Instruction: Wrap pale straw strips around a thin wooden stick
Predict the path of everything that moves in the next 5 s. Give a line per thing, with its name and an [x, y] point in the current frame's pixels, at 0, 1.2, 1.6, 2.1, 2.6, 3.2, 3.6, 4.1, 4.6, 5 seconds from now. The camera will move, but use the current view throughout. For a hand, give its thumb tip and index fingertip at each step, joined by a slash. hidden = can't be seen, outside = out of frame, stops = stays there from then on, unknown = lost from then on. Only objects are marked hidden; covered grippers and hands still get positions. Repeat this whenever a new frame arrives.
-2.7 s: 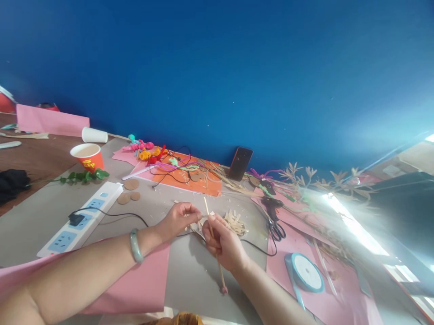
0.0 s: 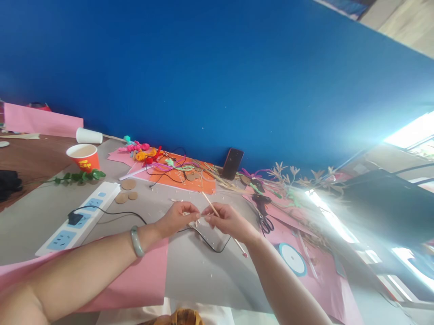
thin wooden stick with pink tip: [224, 224] [212, 218] [213, 223] [216, 222] [225, 222] [217, 234] [212, 234] [213, 236] [220, 233] [227, 229]
pale straw strip: hidden hidden hidden [196, 217] [204, 213] [206, 207] [206, 209] [206, 212] [216, 208] [207, 204]
left hand: [201, 215]/[198, 217] [192, 200]/[189, 207] [192, 200]/[188, 207] [193, 200]/[190, 203] [199, 210]/[198, 215] [198, 209]/[197, 216] [199, 212]/[196, 219] [203, 215]/[201, 223] [202, 213]/[198, 219] [198, 208]/[195, 215]
right hand: [206, 216]/[205, 217] [202, 217]/[201, 219] [200, 217]/[200, 220] [203, 216]/[202, 220] [210, 208]/[213, 214] [205, 212]/[201, 218] [201, 213]/[204, 221] [204, 212]/[208, 222] [213, 208]/[219, 218] [222, 203]/[225, 213]

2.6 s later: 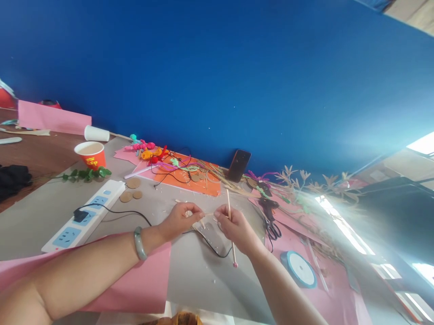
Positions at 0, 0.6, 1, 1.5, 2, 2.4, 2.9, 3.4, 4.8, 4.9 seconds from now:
thin wooden stick with pink tip: [231, 227] [222, 239] [217, 239] [219, 241] [226, 238] [233, 234] [218, 242] [218, 245] [219, 241] [219, 240]
pale straw strip: [209, 216] [211, 210] [211, 213] [211, 216] [221, 212] [213, 208] [212, 215] [210, 216] stops
right hand: [215, 212]/[218, 218] [210, 215]/[206, 221] [206, 216]/[209, 225] [209, 215]/[213, 226] [219, 212]/[224, 222] [228, 207]/[231, 217] [209, 215]/[212, 226] [210, 214]/[214, 227] stops

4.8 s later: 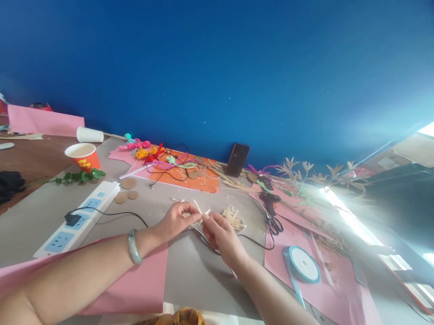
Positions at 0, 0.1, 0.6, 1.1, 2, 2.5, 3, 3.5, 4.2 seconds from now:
thin wooden stick with pink tip: [215, 239] [216, 239] [215, 244] [216, 246] [225, 241] [217, 241] [212, 243] [223, 240] [212, 240]
pale straw strip: [205, 214] [205, 215] [206, 218] [207, 219] [218, 219] [210, 209] [208, 215] [213, 214] [207, 210]
right hand: [205, 213]/[209, 226] [205, 213]/[212, 227] [206, 217]/[210, 229] [209, 217]/[212, 228] [221, 215]/[221, 226] [210, 213]/[213, 221] [204, 214]/[206, 225] [217, 211]/[219, 222] [205, 216]/[208, 225]

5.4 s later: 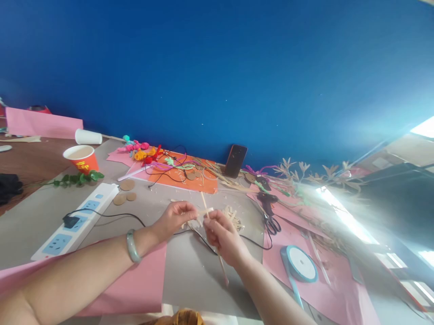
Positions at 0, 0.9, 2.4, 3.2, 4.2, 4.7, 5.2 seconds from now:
thin wooden stick with pink tip: [214, 238] [211, 239] [209, 230] [216, 226] [207, 228] [209, 229] [219, 223]
pale straw strip: [205, 211] [206, 216] [207, 216] [213, 215] [206, 215] [204, 216] [214, 214]
right hand: [207, 215]/[211, 221] [200, 220]/[203, 222] [203, 216]/[206, 229] [214, 210]/[213, 223] [201, 214]/[204, 227] [204, 214]/[208, 229] [217, 209]/[218, 223]

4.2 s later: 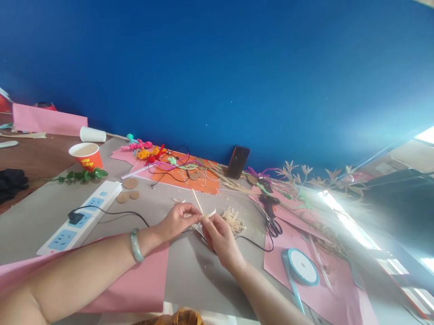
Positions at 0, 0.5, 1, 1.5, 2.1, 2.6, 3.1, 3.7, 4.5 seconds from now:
thin wooden stick with pink tip: [210, 228] [212, 230] [221, 223] [219, 221] [211, 226] [211, 227] [227, 219] [242, 212] [210, 217]
pale straw strip: [209, 215] [207, 216] [217, 214] [209, 210] [211, 215] [210, 216] [222, 214] [230, 215] hidden
left hand: [203, 216]/[200, 220] [205, 217]/[202, 221] [203, 213]/[199, 217] [202, 212]/[198, 216] [205, 218]/[203, 221] [206, 219]/[204, 222] [203, 215]/[200, 219] [201, 211]/[199, 214] [195, 203]/[194, 208]
right hand: [205, 215]/[207, 227] [207, 215]/[211, 229] [220, 209]/[220, 223] [218, 209]/[218, 219] [205, 219]/[212, 231] [206, 218]/[213, 232] [228, 206]/[227, 220] [229, 210]/[232, 213] [207, 223]/[207, 225]

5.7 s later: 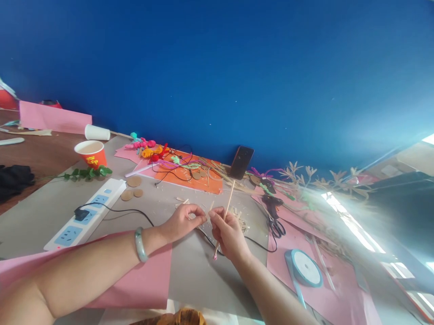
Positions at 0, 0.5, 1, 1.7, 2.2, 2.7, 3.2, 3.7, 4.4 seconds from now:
thin wooden stick with pink tip: [224, 219] [212, 222] [213, 224] [218, 229] [227, 222] [214, 226] [220, 230] [221, 224] [225, 226]
pale straw strip: [210, 209] [210, 209] [212, 211] [212, 214] [214, 210] [215, 214] [215, 218] [213, 212] [220, 215]
right hand: [212, 210]/[215, 215] [209, 217]/[210, 224] [210, 214]/[215, 227] [213, 213]/[217, 227] [223, 209]/[226, 220] [209, 215]/[216, 230] [216, 216]/[220, 227] [219, 210]/[222, 221] [224, 209]/[225, 221]

